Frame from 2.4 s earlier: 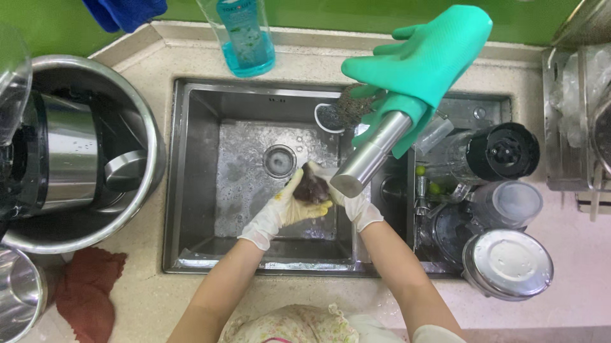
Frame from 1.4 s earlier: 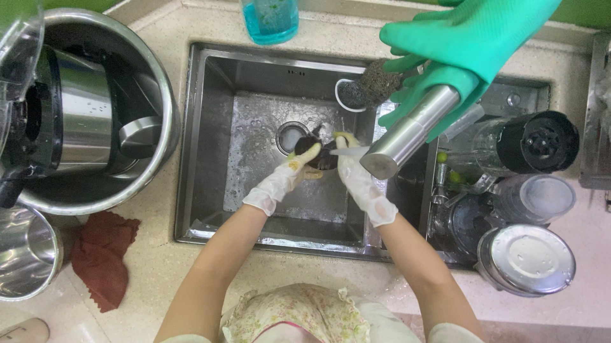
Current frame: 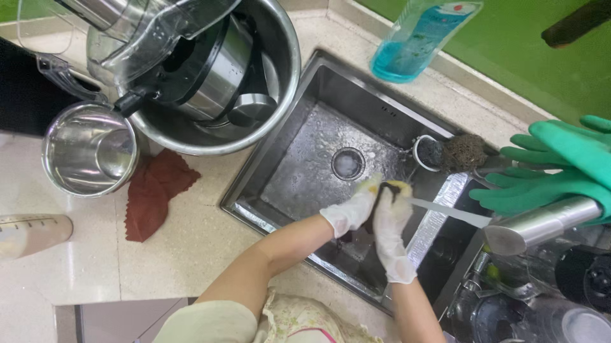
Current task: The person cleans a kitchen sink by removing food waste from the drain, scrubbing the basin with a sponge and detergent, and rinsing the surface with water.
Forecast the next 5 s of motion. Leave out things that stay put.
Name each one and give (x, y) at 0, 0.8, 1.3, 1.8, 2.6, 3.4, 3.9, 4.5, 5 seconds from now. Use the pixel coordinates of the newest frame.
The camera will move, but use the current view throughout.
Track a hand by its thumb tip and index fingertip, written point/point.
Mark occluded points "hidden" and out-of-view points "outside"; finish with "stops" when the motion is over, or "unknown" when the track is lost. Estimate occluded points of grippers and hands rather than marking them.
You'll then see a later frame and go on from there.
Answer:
dark brown cleaning cloth: (384, 197) (364, 172) (356, 174) (363, 173) (362, 175) (357, 196) (356, 192) (359, 192) (352, 178)
left hand: (378, 174)/(387, 183) (251, 200)/(250, 199) (278, 233)/(279, 224) (306, 252)/(304, 241) (251, 189)/(237, 185) (356, 174)/(364, 183) (353, 202)/(363, 193) (351, 183)/(359, 185) (354, 186)/(363, 188)
right hand: (385, 190)/(389, 186) (375, 170)/(380, 158) (373, 177)/(376, 163) (372, 176)/(379, 161) (377, 172)/(382, 151) (358, 185)/(362, 186) (373, 191)/(373, 186) (365, 196)/(378, 190) (363, 193)/(365, 183)

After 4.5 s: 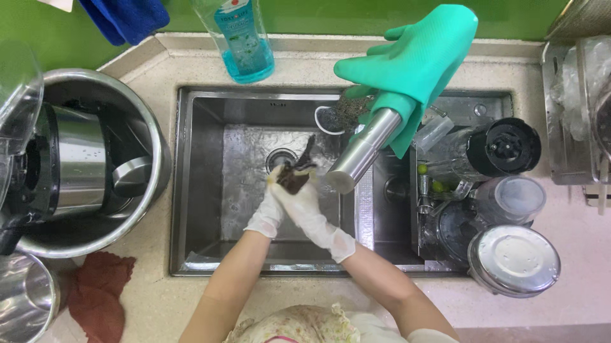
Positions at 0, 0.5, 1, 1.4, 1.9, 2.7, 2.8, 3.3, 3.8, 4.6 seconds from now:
dark brown cleaning cloth: (296, 172) (282, 163) (291, 160) (302, 180) (316, 188) (308, 154) (307, 156) (316, 165) (305, 171) hidden
left hand: (288, 167)/(299, 164) (290, 169)/(301, 166) (298, 169)/(291, 154) (295, 148)/(312, 162) (308, 170)/(329, 180) (327, 167)/(308, 143) (318, 174)/(306, 151) (305, 155)/(309, 161) (287, 157)/(311, 162) (314, 223)/(323, 203)
right hand: (299, 176)/(307, 164) (294, 174)/(295, 163) (304, 176)/(300, 170) (302, 200)/(298, 177) (311, 159)/(294, 164) (309, 142)/(298, 144) (315, 139)/(306, 138) (374, 92)/(390, 86) (296, 167)/(300, 161) (279, 174)/(272, 183)

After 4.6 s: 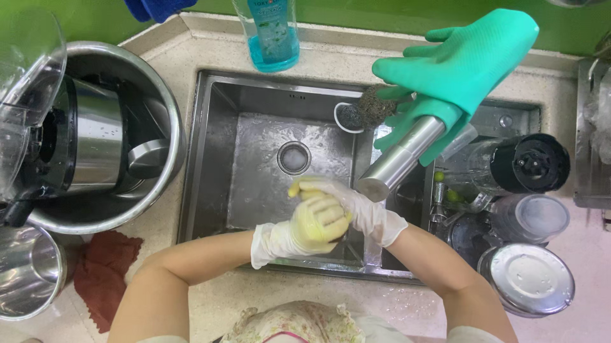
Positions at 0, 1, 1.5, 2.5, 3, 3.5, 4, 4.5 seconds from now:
dark brown cleaning cloth: hidden (262, 256) (151, 297) (405, 251) (346, 265) (336, 255) (381, 296) (523, 258)
left hand: (333, 235)/(346, 216) (200, 292)/(166, 259) outside (318, 227)/(319, 212) (364, 219)/(362, 202) unknown
right hand: (304, 180)/(296, 188) (260, 214)/(261, 211) (127, 332)/(119, 301) (376, 264)/(390, 258) (338, 268)/(345, 266) (347, 280)/(349, 280) (408, 275)/(412, 264) (515, 252)/(538, 239)

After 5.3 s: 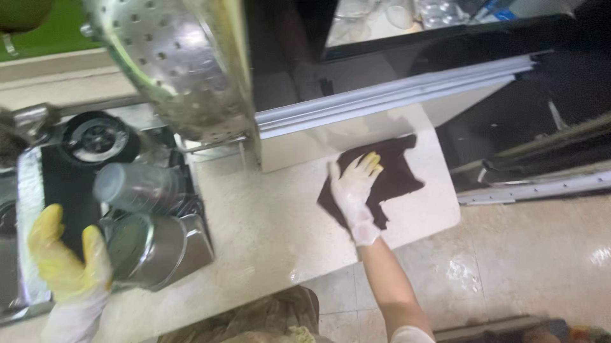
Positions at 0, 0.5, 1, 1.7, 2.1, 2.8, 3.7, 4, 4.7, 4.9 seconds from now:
dark brown cleaning cloth: (374, 181) (255, 157) (251, 164) (119, 2) outside (1, 51) outside outside outside outside
left hand: (94, 232)/(53, 215) (65, 268)/(17, 259) outside outside outside outside outside outside outside outside
right hand: (330, 168)/(361, 157) (213, 125)/(221, 108) (232, 153)/(241, 134) outside (63, 0)/outside outside outside outside outside outside/(17, 79)

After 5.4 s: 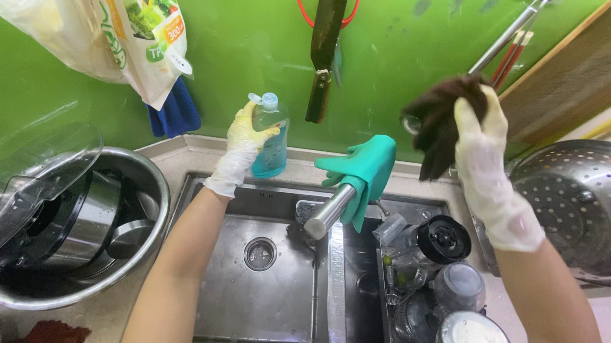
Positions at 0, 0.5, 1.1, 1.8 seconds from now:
dark brown cleaning cloth: (444, 119) (339, 139) (396, 157) (383, 191)
blue dish soap bottle: (269, 140) (247, 131) stops
steel wool scourer: (301, 236) hidden hidden (274, 217)
left hand: (278, 132)/(256, 100) (247, 185)/(219, 162) (309, 212)/(299, 200) (280, 218)/(273, 212)
right hand: (453, 105)/(452, 91) (359, 123)/(374, 116) (375, 135)/(381, 143) (412, 173)/(390, 171)

